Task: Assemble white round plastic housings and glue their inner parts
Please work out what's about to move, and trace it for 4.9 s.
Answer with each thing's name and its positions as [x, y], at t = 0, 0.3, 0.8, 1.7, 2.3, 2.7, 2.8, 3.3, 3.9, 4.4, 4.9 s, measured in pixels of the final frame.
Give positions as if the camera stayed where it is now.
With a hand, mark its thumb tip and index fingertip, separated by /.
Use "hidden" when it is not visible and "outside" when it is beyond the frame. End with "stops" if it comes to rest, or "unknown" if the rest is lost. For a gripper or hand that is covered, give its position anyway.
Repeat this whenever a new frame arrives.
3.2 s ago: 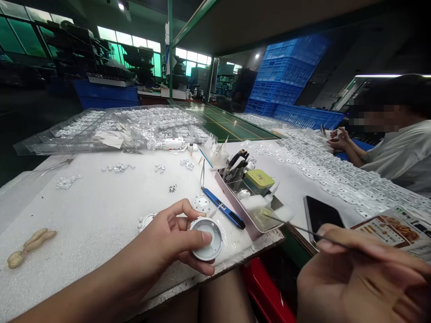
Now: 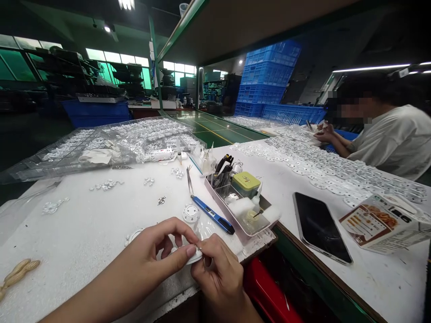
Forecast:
white round plastic housing: [193, 256] [189, 255] [191, 255] [167, 224] [166, 219] [167, 221] [167, 222] [167, 221] [160, 218] [162, 233] [167, 234]
thin black applicator stick: [258, 214] [258, 214] [258, 214] [258, 214] [258, 214] [258, 214] [258, 214] [258, 214] [258, 214] [267, 210] [273, 213]
translucent glue squeeze bottle: hidden hidden hidden [208, 229] [225, 217] [216, 220] [217, 221] [222, 224] [204, 238] hidden hidden
left hand: [197, 242]/[196, 246] [196, 270]/[191, 258] [183, 262]/[191, 254] [177, 221]/[168, 216] [173, 215]/[168, 216] [173, 219]/[168, 217] [174, 219]/[170, 218] [173, 219]/[169, 218] [169, 214]/[162, 216] [173, 230]/[168, 226] [177, 233]/[173, 230]
right hand: [197, 254]/[196, 258] [200, 253]/[197, 258] [202, 251]/[199, 252] [203, 230]/[205, 226] [223, 211]/[229, 209] [213, 213]/[220, 216] unknown

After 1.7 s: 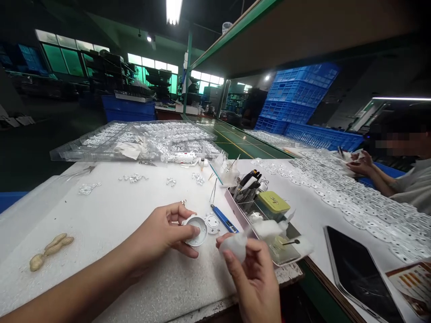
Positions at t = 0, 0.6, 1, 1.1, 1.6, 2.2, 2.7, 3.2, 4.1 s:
white round plastic housing: [195, 231] [192, 225] [192, 227] [193, 228] [193, 228] [189, 224] [197, 241] [200, 243] [200, 244]
thin black applicator stick: [291, 242] [291, 242] [291, 242] [291, 242] [291, 242] [291, 242] [303, 241] [314, 247] [348, 267]
translucent glue squeeze bottle: [234, 247] [258, 239] [248, 239] [249, 240] [255, 246] [230, 255] hidden hidden hidden
left hand: [206, 231]/[195, 223] [199, 223]/[193, 222] [198, 226]/[194, 223] [200, 227]/[195, 224] [199, 226]/[194, 224] [198, 221]/[192, 222] [210, 241]/[201, 235] [212, 245]/[205, 240] [214, 249]/[205, 240]
right hand: [230, 247]/[232, 242] [255, 231]/[263, 230] [243, 231]/[252, 236] unknown

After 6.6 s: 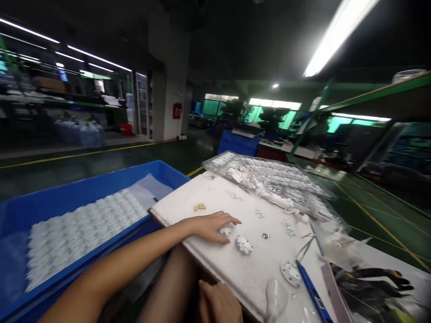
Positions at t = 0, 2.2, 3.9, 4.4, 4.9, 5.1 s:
left hand: [233, 245]/[242, 226] [163, 215]/[165, 213] [193, 193]/[197, 195] [202, 211]/[205, 211] [224, 219]/[231, 209] [263, 250]/[270, 248]

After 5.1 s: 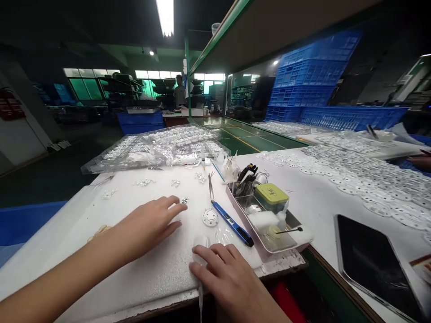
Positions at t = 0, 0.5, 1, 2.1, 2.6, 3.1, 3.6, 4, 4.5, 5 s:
white round plastic housing: [210, 217] [210, 217] hidden hidden [169, 206] [169, 205] [170, 197] [170, 201] [174, 197] [175, 195]
left hand: [179, 221]/[187, 210] [151, 173]/[156, 175] [128, 175]/[128, 174] [120, 188]/[117, 188] [121, 189]/[118, 188] [126, 186]/[122, 187] [160, 197]/[163, 193] [161, 201]/[164, 197] [165, 195]/[167, 196] [167, 194]/[163, 196]
right hand: [204, 274]/[192, 267] [232, 249]/[200, 231] [224, 225]/[201, 215] [206, 210]/[177, 209] [180, 209]/[166, 213] [176, 209]/[159, 205] [167, 198]/[172, 184] [173, 201]/[165, 192] [175, 197]/[172, 186] [175, 195]/[175, 180]

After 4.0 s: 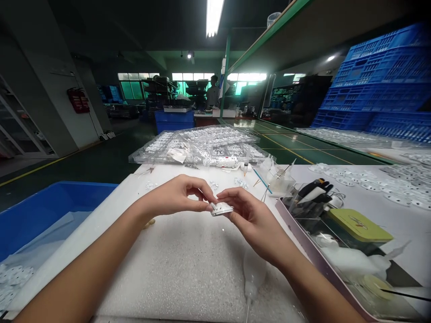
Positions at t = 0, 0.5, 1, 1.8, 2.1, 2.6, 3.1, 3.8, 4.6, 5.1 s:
white round plastic housing: [222, 209] [226, 205] [228, 204] [229, 197] [223, 192] [139, 144] [144, 154] [170, 154] [213, 185] [217, 190]
left hand: [216, 208]/[218, 204] [221, 202]/[221, 203] [224, 201]/[217, 203] [221, 202]/[221, 197] [217, 197]/[215, 194] [132, 137]/[132, 137] [140, 141]/[142, 141] [165, 146]/[166, 145] [214, 190]/[210, 178] [218, 195]/[215, 184]
right hand: [226, 210]/[218, 198] [229, 206]/[226, 193] [230, 205]/[230, 187] [231, 201]/[236, 191] [223, 192]/[226, 187] [151, 242]/[142, 226] [157, 229]/[147, 229] [170, 206]/[171, 199] [217, 191]/[218, 188] [220, 194]/[219, 194]

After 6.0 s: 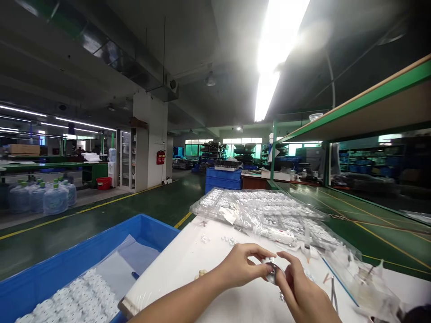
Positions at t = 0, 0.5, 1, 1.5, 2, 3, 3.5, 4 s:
white round plastic housing: [272, 271] [273, 270] [279, 272] [272, 275] [274, 275] [264, 265] [278, 290] [280, 310]
left hand: [276, 270]/[274, 258] [277, 274]/[275, 264] [281, 271]/[288, 269] [273, 276]/[277, 274] [273, 276]/[275, 271] [260, 267]/[264, 259] [276, 284]/[276, 277] [278, 307]/[280, 304]
right hand: [277, 268]/[275, 258] [279, 273]/[271, 254] [288, 278]/[283, 259] [279, 282]/[277, 293] [279, 278]/[276, 283] outside outside outside

